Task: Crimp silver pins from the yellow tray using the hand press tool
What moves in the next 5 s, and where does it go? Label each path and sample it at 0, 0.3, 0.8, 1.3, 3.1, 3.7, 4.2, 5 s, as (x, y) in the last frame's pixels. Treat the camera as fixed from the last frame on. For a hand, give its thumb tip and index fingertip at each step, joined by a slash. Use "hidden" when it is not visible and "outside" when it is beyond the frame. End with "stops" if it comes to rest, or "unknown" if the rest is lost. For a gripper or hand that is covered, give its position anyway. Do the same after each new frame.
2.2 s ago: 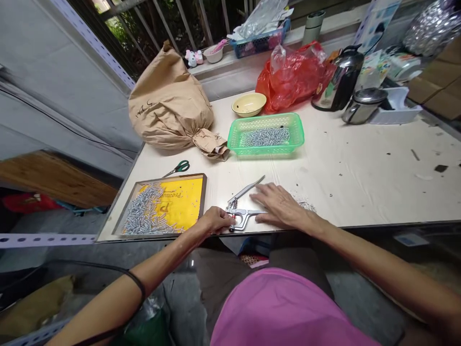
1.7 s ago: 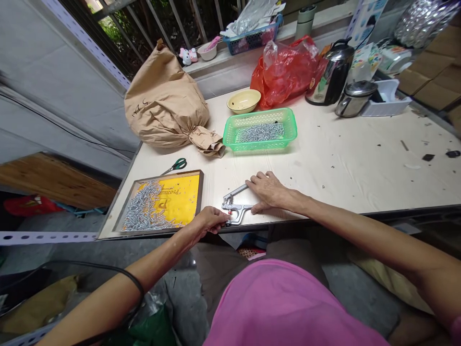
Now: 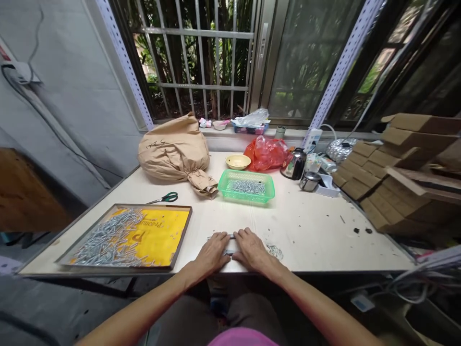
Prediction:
silver hand press pliers: (231, 245) (233, 245) (233, 244) (235, 239) (223, 247) (222, 242) stops
small silver pin: hidden hidden hidden hidden hidden (175, 240) (190, 246) (213, 254)
left hand: (227, 257)/(232, 240) (228, 254)/(234, 237) (233, 246)/(232, 243) (237, 250)/(240, 238) (140, 250)/(142, 251) (174, 241)/(175, 243) (207, 251)/(207, 254) (216, 250)/(212, 256)
right hand: (233, 255)/(234, 239) (236, 259)/(237, 236) (238, 248)/(241, 246) (239, 238)/(239, 231) (245, 214)/(241, 202) (234, 253)/(231, 248) (242, 250)/(238, 252) (246, 250)/(238, 251)

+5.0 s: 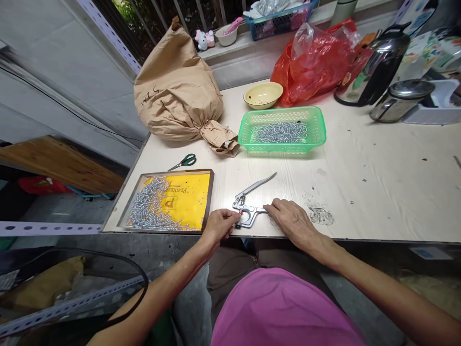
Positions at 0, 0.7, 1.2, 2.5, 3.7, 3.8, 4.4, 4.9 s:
silver hand press pliers: (250, 205) (250, 206) (250, 210) (263, 205) (251, 200) (251, 201) (249, 208) (249, 208)
left hand: (242, 214)/(239, 219) (244, 220)/(239, 225) (245, 224)/(240, 228) (264, 209)/(262, 206) (274, 225)/(279, 212) (272, 228)/(277, 218) (161, 204)/(165, 203) (162, 203)/(164, 206)
right hand: (278, 213)/(268, 213) (270, 217)/(265, 187) (270, 216)/(265, 192) (271, 206)/(271, 208) (234, 213)/(232, 216) (232, 211)/(230, 215) (282, 165)/(279, 145) (275, 213)/(270, 206)

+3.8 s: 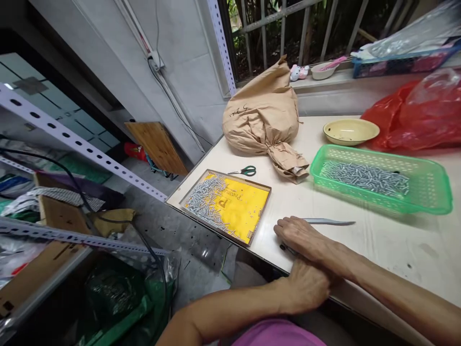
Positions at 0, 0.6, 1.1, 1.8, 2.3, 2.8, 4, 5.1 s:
silver hand press pliers: (310, 234) (307, 240) (307, 240) (304, 231) (306, 231) (307, 235) (312, 237) (321, 230)
small silver pin: hidden hidden hidden (286, 231) (288, 235) (288, 243) hidden hidden
left hand: (330, 279)/(338, 269) (218, 196)/(220, 196) (218, 195)/(218, 198) (288, 230)/(286, 232) (292, 233)/(286, 237) (289, 241)/(285, 244) (302, 246)/(301, 235) (320, 236)/(316, 227)
right hand: (286, 234)/(282, 237) (377, 213)/(373, 188) (349, 264)/(338, 252) (331, 254)/(321, 250) (332, 253)/(320, 248) (326, 256)/(322, 233) (327, 252)/(331, 239) (329, 233)/(325, 229)

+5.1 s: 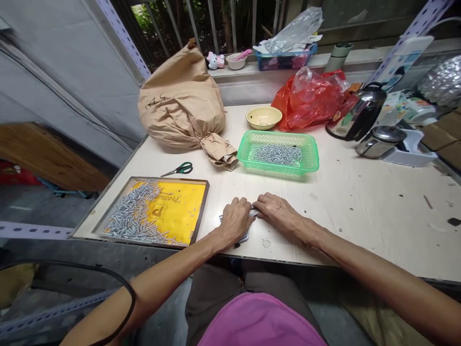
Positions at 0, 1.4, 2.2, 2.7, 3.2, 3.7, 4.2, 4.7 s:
silver hand press pliers: (251, 212) (234, 223) (234, 223) (237, 218) (244, 216) (246, 217) stops
left hand: (252, 217)/(249, 210) (141, 218)/(144, 218) (139, 208)/(141, 205) (222, 226)/(218, 234) (239, 229)/(226, 237) (255, 160)/(252, 164) (243, 207)/(239, 198) (230, 230)/(231, 231)
right hand: (258, 212)/(256, 209) (264, 249)/(253, 234) (249, 233)/(241, 226) (251, 224)/(246, 224) (254, 223)/(250, 222) (256, 223)/(252, 224) stops

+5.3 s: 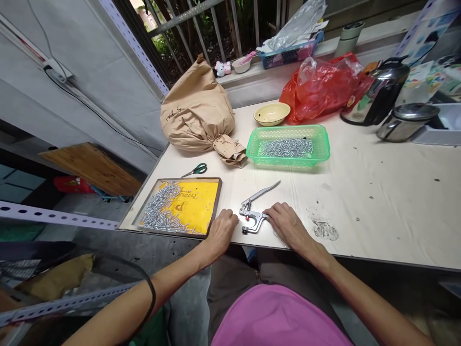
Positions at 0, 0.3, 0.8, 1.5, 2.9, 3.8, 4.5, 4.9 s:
silver hand press pliers: (256, 210) (256, 210) (257, 208) (255, 214) (268, 216) (262, 208) (248, 212) (246, 215)
left hand: (234, 221)/(236, 224) (235, 222)/(239, 224) (252, 219)/(243, 224) (255, 229)/(245, 234) (268, 228)/(270, 208) (264, 212)/(260, 209) (279, 238)/(278, 218) (290, 251)/(285, 227)
right hand: (268, 216)/(264, 214) (269, 215)/(265, 214) (270, 214)/(265, 213) (270, 226)/(265, 194) (276, 227)/(277, 210) (270, 210)/(271, 208) (271, 206)/(265, 194) (261, 197)/(262, 198)

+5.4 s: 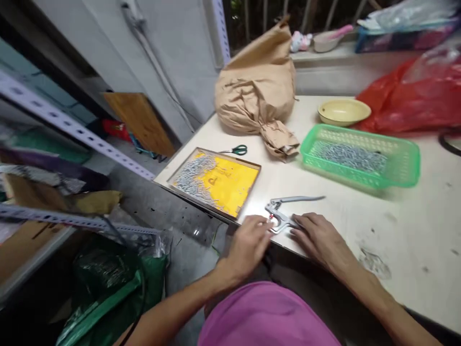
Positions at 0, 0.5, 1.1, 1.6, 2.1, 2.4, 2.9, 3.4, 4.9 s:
silver hand press pliers: (284, 214) (286, 211) (302, 217) (309, 226) (304, 227) (303, 227) (302, 227) (299, 217) (294, 207)
small silver pin: hidden hidden hidden hidden hidden hidden hidden (256, 199) (283, 218)
left hand: (274, 239)/(279, 230) (269, 205)/(266, 214) (272, 196)/(270, 199) (318, 169)/(316, 159) (204, 173)/(207, 173) (209, 172)/(210, 173) (209, 176)/(211, 177) (257, 197)/(253, 198) (286, 219)/(281, 221)
right hand: (298, 232)/(293, 220) (302, 225)/(293, 219) (322, 238)/(312, 224) (319, 248)/(315, 231) (322, 256)/(313, 234) unknown

